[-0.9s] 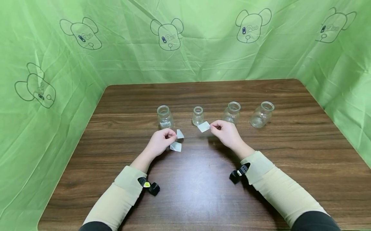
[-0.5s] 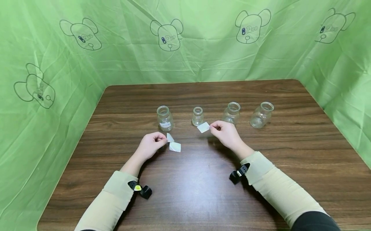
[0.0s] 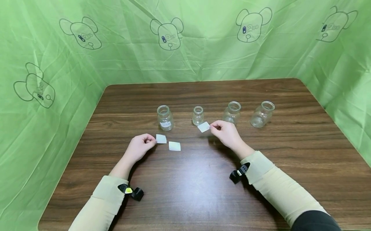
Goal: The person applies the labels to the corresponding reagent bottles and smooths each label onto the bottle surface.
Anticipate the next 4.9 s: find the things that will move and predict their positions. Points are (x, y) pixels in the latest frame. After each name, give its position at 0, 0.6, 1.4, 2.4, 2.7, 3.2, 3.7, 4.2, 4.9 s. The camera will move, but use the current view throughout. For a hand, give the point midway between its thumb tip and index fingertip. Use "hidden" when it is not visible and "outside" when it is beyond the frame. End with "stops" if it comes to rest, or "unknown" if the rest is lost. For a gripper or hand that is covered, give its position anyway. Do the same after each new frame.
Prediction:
white adhesive label: (203, 127) (205, 127) (204, 125) (205, 122) (205, 120) (205, 120) (202, 124) (200, 124) (199, 123)
left hand: (153, 143) (146, 145) (163, 133) (204, 126) (204, 124) (200, 123) (197, 125) (193, 122) (192, 122)
right hand: (210, 128) (211, 128) (210, 126) (207, 125) (206, 125) (206, 125) (207, 122) (204, 123) (202, 123)

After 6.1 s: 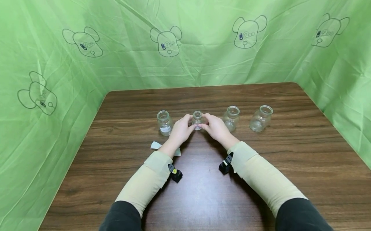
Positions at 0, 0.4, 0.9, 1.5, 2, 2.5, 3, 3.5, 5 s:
white adhesive label: hidden hidden hidden hidden hidden (253, 169) (253, 169) (253, 169) (250, 159)
left hand: (194, 121) (193, 123) (193, 126) (191, 123) (193, 123) (191, 128) (190, 131) stops
right hand: (199, 122) (200, 123) (201, 127) (203, 121) (207, 124) (222, 134) (234, 141) (245, 152) (250, 158)

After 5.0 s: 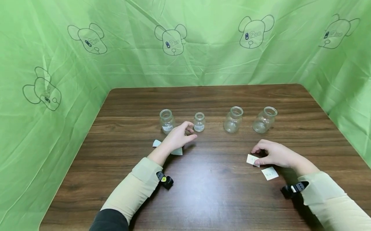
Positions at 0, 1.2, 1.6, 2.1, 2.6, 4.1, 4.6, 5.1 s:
white adhesive label: (253, 160) (231, 141) (225, 139) (217, 136) (218, 137) (224, 131) stops
pale blue label backing paper: hidden hidden hidden hidden hidden (198, 134) (181, 135) (170, 139)
left hand: (194, 131) (218, 143) (219, 142) (217, 140) (218, 139) (192, 136) (175, 138) (163, 143)
right hand: (253, 159) (231, 143) (224, 141) (219, 140) (218, 140) (231, 133) stops

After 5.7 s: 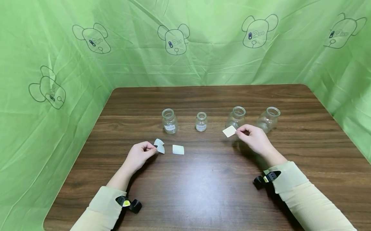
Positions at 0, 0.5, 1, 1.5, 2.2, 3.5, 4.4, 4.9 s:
white adhesive label: (230, 132) (231, 131) (235, 130) (235, 130) (232, 129) (234, 129) (237, 128) (237, 127)
left hand: (154, 151) (149, 153) (150, 147) (177, 135) (208, 128) (230, 128) (232, 127) (231, 124)
right hand: (238, 133) (239, 133) (243, 132) (243, 132) (240, 131) (241, 128) (244, 128) (245, 126)

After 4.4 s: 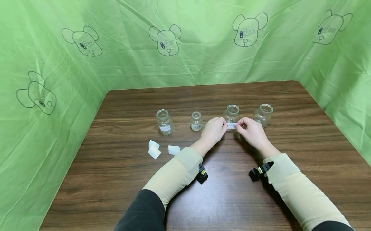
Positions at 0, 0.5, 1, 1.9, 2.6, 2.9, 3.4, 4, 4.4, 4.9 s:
white adhesive label: hidden hidden hidden hidden hidden (269, 171) (269, 171) (269, 171) (269, 171) (264, 161)
left hand: (226, 125) (225, 122) (228, 116) (226, 119) (223, 118) (220, 122) (217, 128) (206, 132) (200, 132) (200, 131)
right hand: (238, 126) (239, 124) (236, 118) (235, 120) (240, 121) (247, 131) (256, 147) (263, 161) (264, 165) (261, 163)

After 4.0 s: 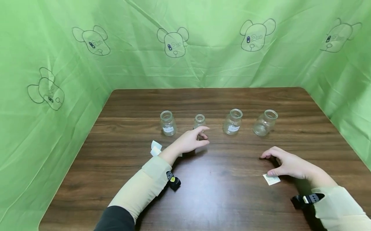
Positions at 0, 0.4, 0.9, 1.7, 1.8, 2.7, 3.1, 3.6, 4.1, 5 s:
white adhesive label: (271, 178) (271, 177) (267, 166) (241, 145) (238, 142) (216, 137) (214, 138) (214, 135) (217, 133) (222, 134)
pale blue label backing paper: hidden hidden hidden hidden hidden hidden hidden (211, 137) (196, 134) (174, 138)
left hand: (209, 135) (203, 135) (203, 134) (207, 137) (209, 139) (214, 140) (212, 140) (203, 139) (188, 136) (167, 141)
right hand: (265, 167) (266, 171) (264, 168) (240, 145) (237, 143) (218, 139) (215, 139) (220, 137) (225, 134) (231, 134)

